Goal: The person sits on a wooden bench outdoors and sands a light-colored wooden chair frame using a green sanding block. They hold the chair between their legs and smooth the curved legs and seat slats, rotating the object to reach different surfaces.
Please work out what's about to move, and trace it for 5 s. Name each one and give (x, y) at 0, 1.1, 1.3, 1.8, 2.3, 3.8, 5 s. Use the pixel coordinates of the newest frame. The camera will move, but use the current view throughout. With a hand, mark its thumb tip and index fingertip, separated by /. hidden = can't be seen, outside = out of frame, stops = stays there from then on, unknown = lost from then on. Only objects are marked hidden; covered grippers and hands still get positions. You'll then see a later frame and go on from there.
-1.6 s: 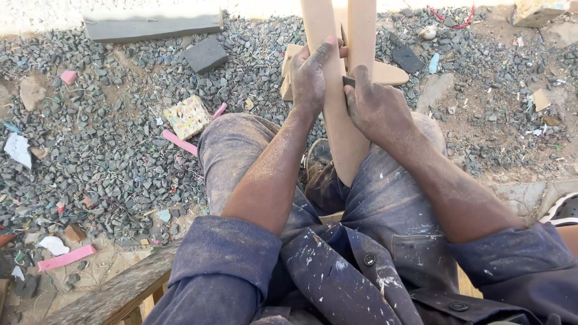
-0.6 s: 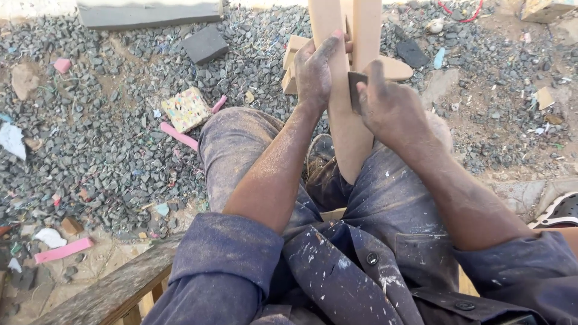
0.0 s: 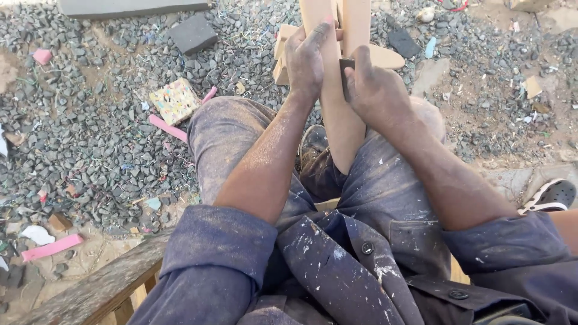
V-shaped wooden chair frame piece with end blocks: (331, 68) (318, 57) (291, 47) (260, 46) (260, 46) (278, 56) (265, 61)
dark folded sandpaper: (348, 70) (406, 19) (397, 1) (336, 38) (330, 33) (333, 39) (327, 78)
left hand: (323, 25)/(332, 27) (316, 23)/(320, 22) (283, 14)/(287, 10) (250, 25)/(243, 3) (252, 28)/(241, 10) (273, 20)/(269, 18) (241, 10)/(249, 22)
right hand: (349, 72)/(361, 65) (427, 24)/(441, 13) (391, 31)/(419, 2) (347, 56)/(352, 48) (320, 61)/(340, 34) (327, 52)/(334, 46) (341, 89)/(347, 79)

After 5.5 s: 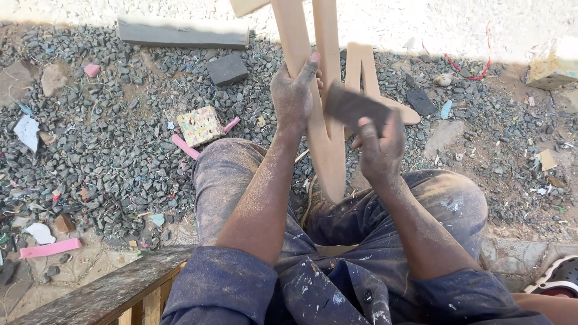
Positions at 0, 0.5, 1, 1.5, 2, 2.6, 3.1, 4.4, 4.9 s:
V-shaped wooden chair frame piece with end blocks: (309, 88) (312, 88) (311, 81) (351, 81) (373, 74) (385, 88) (396, 99) (415, 99) (371, 111)
dark folded sandpaper: (357, 109) (342, 98) (330, 105) (389, 99) (420, 93) (449, 103) (447, 99) (459, 86) (408, 93)
left hand: (317, 58)/(314, 67) (314, 67)/(302, 66) (305, 65)/(301, 69) (323, 70)/(325, 66) (281, 71)/(237, 37) (289, 92)/(298, 93) (293, 93)/(298, 92) (320, 96)/(310, 63) (293, 132)/(278, 92)
right hand: (366, 121)/(369, 115) (350, 113)/(357, 105) (334, 126)/(335, 102) (368, 104)/(381, 102) (402, 100)/(414, 90) (426, 107)/(439, 104) (420, 104)/(442, 103) (435, 98)/(458, 87) (394, 108)/(415, 90)

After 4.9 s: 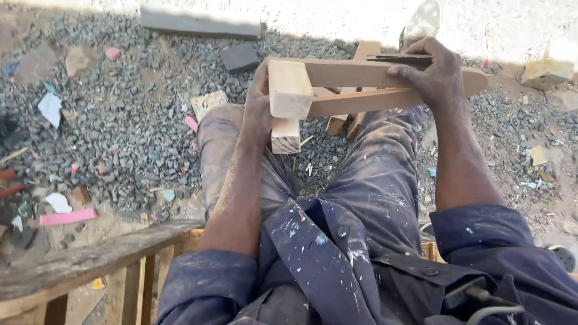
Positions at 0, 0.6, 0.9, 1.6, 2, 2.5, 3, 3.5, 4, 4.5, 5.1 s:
V-shaped wooden chair frame piece with end blocks: (366, 75) (354, 106) (349, 113) (359, 111) (365, 114) (368, 115) (367, 117) (365, 115) stops
dark folded sandpaper: (400, 60) (382, 97) (381, 106) (327, 130) (334, 133) (342, 136) (340, 145) (323, 149) (362, 139) (342, 138) (340, 132)
left hand: (294, 93)/(281, 57) (265, 80)/(278, 89) (292, 89)/(295, 93) (289, 89)/(295, 92) (304, 90)/(306, 96) (312, 94)/(312, 98) (305, 82)/(307, 97) (302, 83)/(306, 92) (292, 80)/(304, 90) (299, 81)/(304, 96) (302, 79)/(305, 95)
right hand: (388, 74)/(407, 57) (371, 107)/(384, 91) (374, 110)/(383, 102) (338, 146)/(333, 128) (318, 144)/(310, 134) (345, 149)/(346, 126) (350, 162)/(341, 132) (325, 160)/(317, 135) (353, 134)/(361, 122) (349, 149)/(340, 136) (342, 142)/(340, 125)

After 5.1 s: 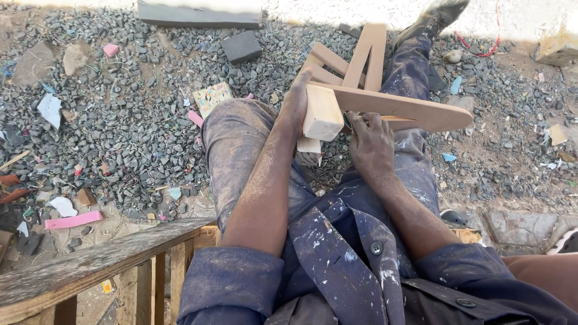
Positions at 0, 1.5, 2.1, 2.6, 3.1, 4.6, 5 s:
dark folded sandpaper: (350, 124) (355, 131) (357, 124) (359, 125) (390, 121) (363, 120) (354, 120)
left hand: (311, 69)/(313, 85) (317, 79)/(318, 91) (309, 67)/(316, 78) (316, 73)/(321, 82) stops
right hand: (353, 134)/(350, 116) (363, 147)/(355, 123) (366, 136)/(361, 117) (375, 140)/(367, 122) (401, 133)/(397, 121) (384, 131)/(385, 126) (356, 135)/(361, 122)

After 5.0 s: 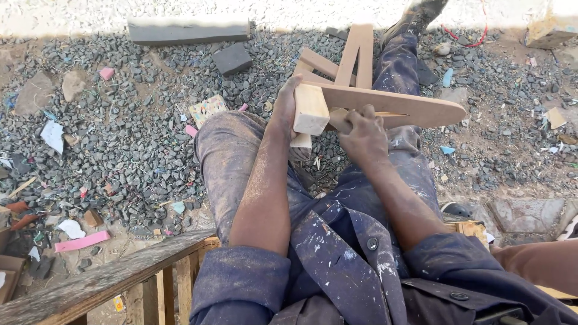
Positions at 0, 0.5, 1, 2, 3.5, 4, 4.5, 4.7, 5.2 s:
dark folded sandpaper: (340, 119) (372, 114) (356, 115) (370, 115) (334, 120) (333, 123) (348, 118) (331, 123) (331, 130)
left hand: (297, 78)/(304, 88) (288, 72)/(299, 85) (293, 72)/(302, 72) (291, 73)/(304, 82) (290, 79)/(301, 87) (286, 83)/(300, 89) (300, 81)/(296, 94) (297, 87)/(294, 97) (305, 87)/(305, 98)
right hand: (344, 133)/(348, 120) (371, 121)/(375, 110) (354, 124)/(364, 112) (370, 126)/(375, 112) (344, 135)/(335, 121) (341, 134)/(333, 118) (360, 129)/(355, 121) (340, 136)/(332, 123) (332, 139)/(330, 132)

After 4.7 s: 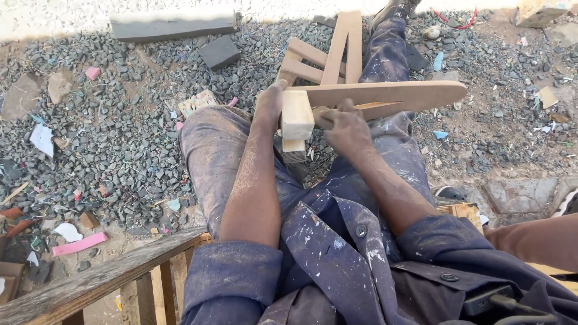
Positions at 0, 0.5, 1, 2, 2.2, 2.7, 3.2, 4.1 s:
dark folded sandpaper: (324, 117) (324, 124) (325, 123) (326, 122) (335, 123) (333, 120) stops
left hand: (288, 81)/(286, 92) (296, 82)/(297, 92) (293, 86)/(294, 90) (290, 84)/(294, 94) (290, 84)/(295, 95) (294, 86)/(296, 95) (302, 83)/(299, 91) (303, 84)/(300, 93)
right hand: (334, 130)/(325, 117) (325, 134)/(323, 127) (319, 139)/(318, 132) (341, 132)/(330, 117) (352, 127)/(344, 121) (353, 132)/(347, 131) (351, 129)/(348, 124) (338, 123)/(333, 113)

